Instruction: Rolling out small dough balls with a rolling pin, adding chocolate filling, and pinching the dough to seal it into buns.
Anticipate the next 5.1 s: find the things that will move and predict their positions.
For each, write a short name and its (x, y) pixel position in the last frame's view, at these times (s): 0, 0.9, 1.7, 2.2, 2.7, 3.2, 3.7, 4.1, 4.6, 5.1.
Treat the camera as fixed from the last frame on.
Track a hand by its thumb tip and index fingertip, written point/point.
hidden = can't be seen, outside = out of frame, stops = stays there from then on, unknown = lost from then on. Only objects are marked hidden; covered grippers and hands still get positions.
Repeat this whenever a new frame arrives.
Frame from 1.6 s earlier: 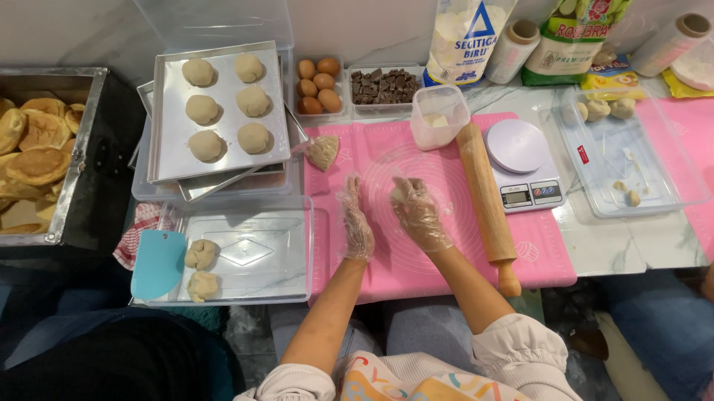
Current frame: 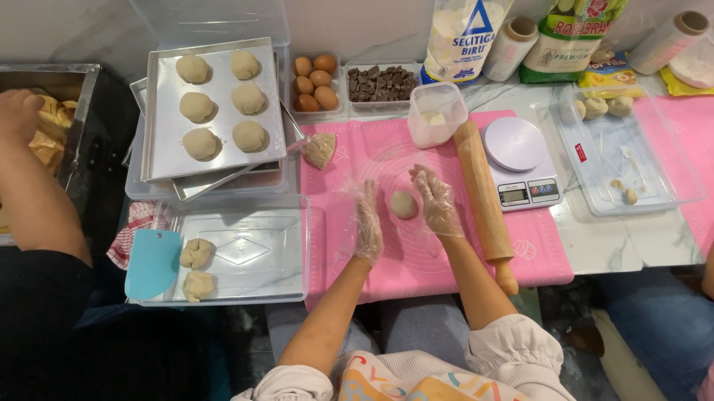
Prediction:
small round dough ball: (404, 204) hidden (401, 187) (396, 194) (395, 197) (396, 207) (396, 202) (396, 199) (396, 195) (387, 179)
left hand: (354, 201)/(364, 178) (350, 219)/(361, 186) (415, 206)/(401, 184) (364, 191)/(364, 170) (391, 224)/(384, 208) (380, 196)/(362, 177) (389, 192)/(371, 176) (403, 205)/(388, 187) (399, 205)/(386, 182) (372, 175)/(383, 171)
right hand: (414, 176)/(410, 166) (386, 211)/(390, 188) (413, 177)/(413, 163) (417, 178)/(411, 158) (393, 207)/(395, 183) (389, 217)/(392, 194) (386, 195)/(390, 180) (392, 192)/(399, 184) (397, 187)/(399, 176) (386, 182)/(392, 160)

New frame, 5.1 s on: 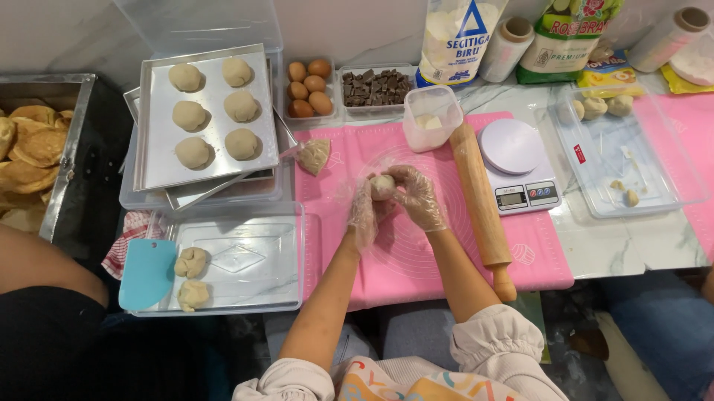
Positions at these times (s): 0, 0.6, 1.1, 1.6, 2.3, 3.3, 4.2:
small round dough ball: (383, 186) (382, 192) (367, 194) (365, 194) (364, 194) (367, 193) hidden
left hand: (368, 182)/(379, 177) (384, 191)/(381, 175) (351, 182)/(368, 175) (353, 185)/(364, 177) (359, 191)/(361, 179) (349, 182)/(368, 173) (373, 191)/(376, 175)
right hand: (381, 190)/(387, 167) (388, 185)/(381, 180) (374, 198)/(377, 189) (367, 207)/(369, 190) (380, 199)/(377, 194) (374, 205)/(372, 191) (390, 192)/(386, 180)

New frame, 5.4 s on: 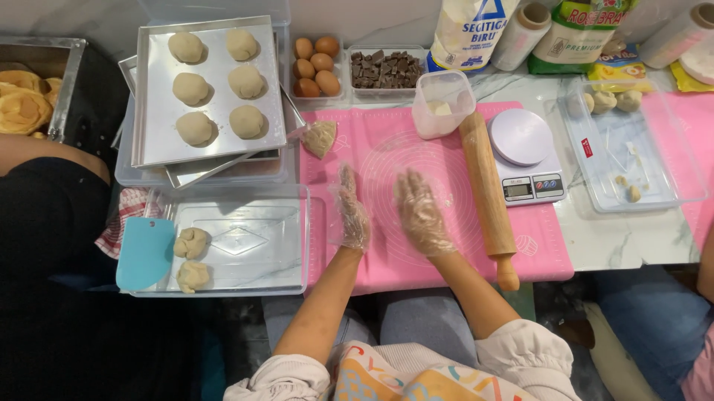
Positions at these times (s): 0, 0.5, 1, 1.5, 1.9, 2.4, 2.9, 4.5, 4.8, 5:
small round dough ball: hidden hidden hidden (401, 190) (405, 188) (386, 194) hidden (402, 185) stops
left hand: (345, 193)/(344, 167) (340, 191)/(343, 165) (390, 188)/(390, 167) (379, 192)/(371, 171) (350, 190)/(358, 162) (348, 195)/(347, 173) (351, 213)/(352, 173) (357, 173)/(367, 153) (344, 190)/(353, 168) (348, 192)/(358, 168)
right hand: (394, 205)/(399, 178) (394, 199)/(395, 173) (420, 169)/(411, 158) (451, 169)/(435, 160) (422, 172)/(424, 162) (377, 206)/(386, 182) (398, 182)/(400, 169) (446, 160)/(437, 146) (401, 165)/(393, 150) (414, 161)/(407, 143)

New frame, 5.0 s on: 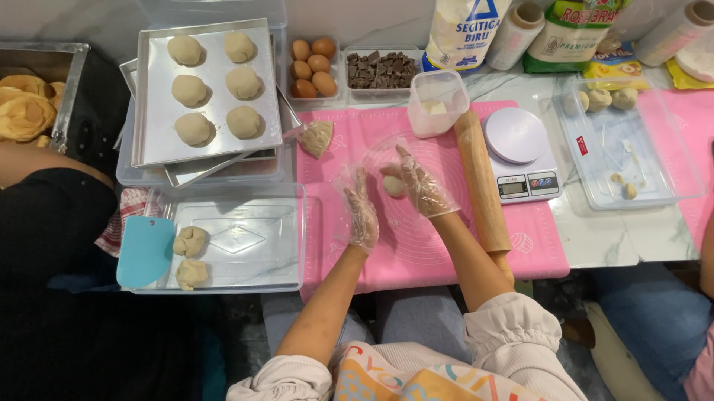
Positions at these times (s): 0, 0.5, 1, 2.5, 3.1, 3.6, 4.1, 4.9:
left hand: (345, 189)/(355, 165) (414, 212)/(393, 173) (400, 214)/(379, 175) (352, 192)/(360, 170) (334, 195)/(342, 168) (356, 189)/(364, 166) (366, 194)/(370, 174) (345, 198)/(348, 174)
right hand: (409, 158)/(403, 140) (414, 152)/(411, 137) (421, 177)/(416, 151) (435, 169)/(410, 147) (396, 207)/(382, 182) (462, 170)/(434, 137) (435, 164)/(426, 147) (390, 195)/(389, 183)

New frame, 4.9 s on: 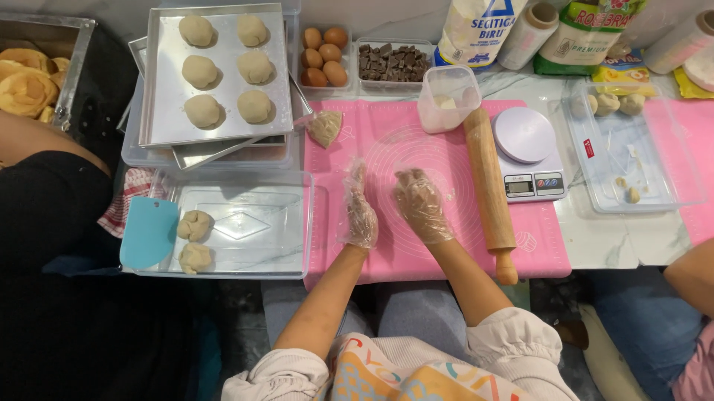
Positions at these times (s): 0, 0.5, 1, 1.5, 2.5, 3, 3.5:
small round dough ball: (405, 183) (405, 183) (405, 182) (408, 182) (412, 188) (392, 178) (391, 180)
left hand: (353, 188)/(357, 164) (377, 184)/(373, 166) (368, 181)/(380, 168) (411, 174)/(400, 171) (408, 173)/(410, 173) (375, 170)/(386, 170) (381, 170)/(392, 168)
right hand: (397, 188)/(397, 176) (422, 160)/(418, 147) (400, 205)/(402, 175) (397, 199)/(402, 161) (388, 200)/(398, 171) (434, 172)/(419, 147) (400, 188)/(404, 157)

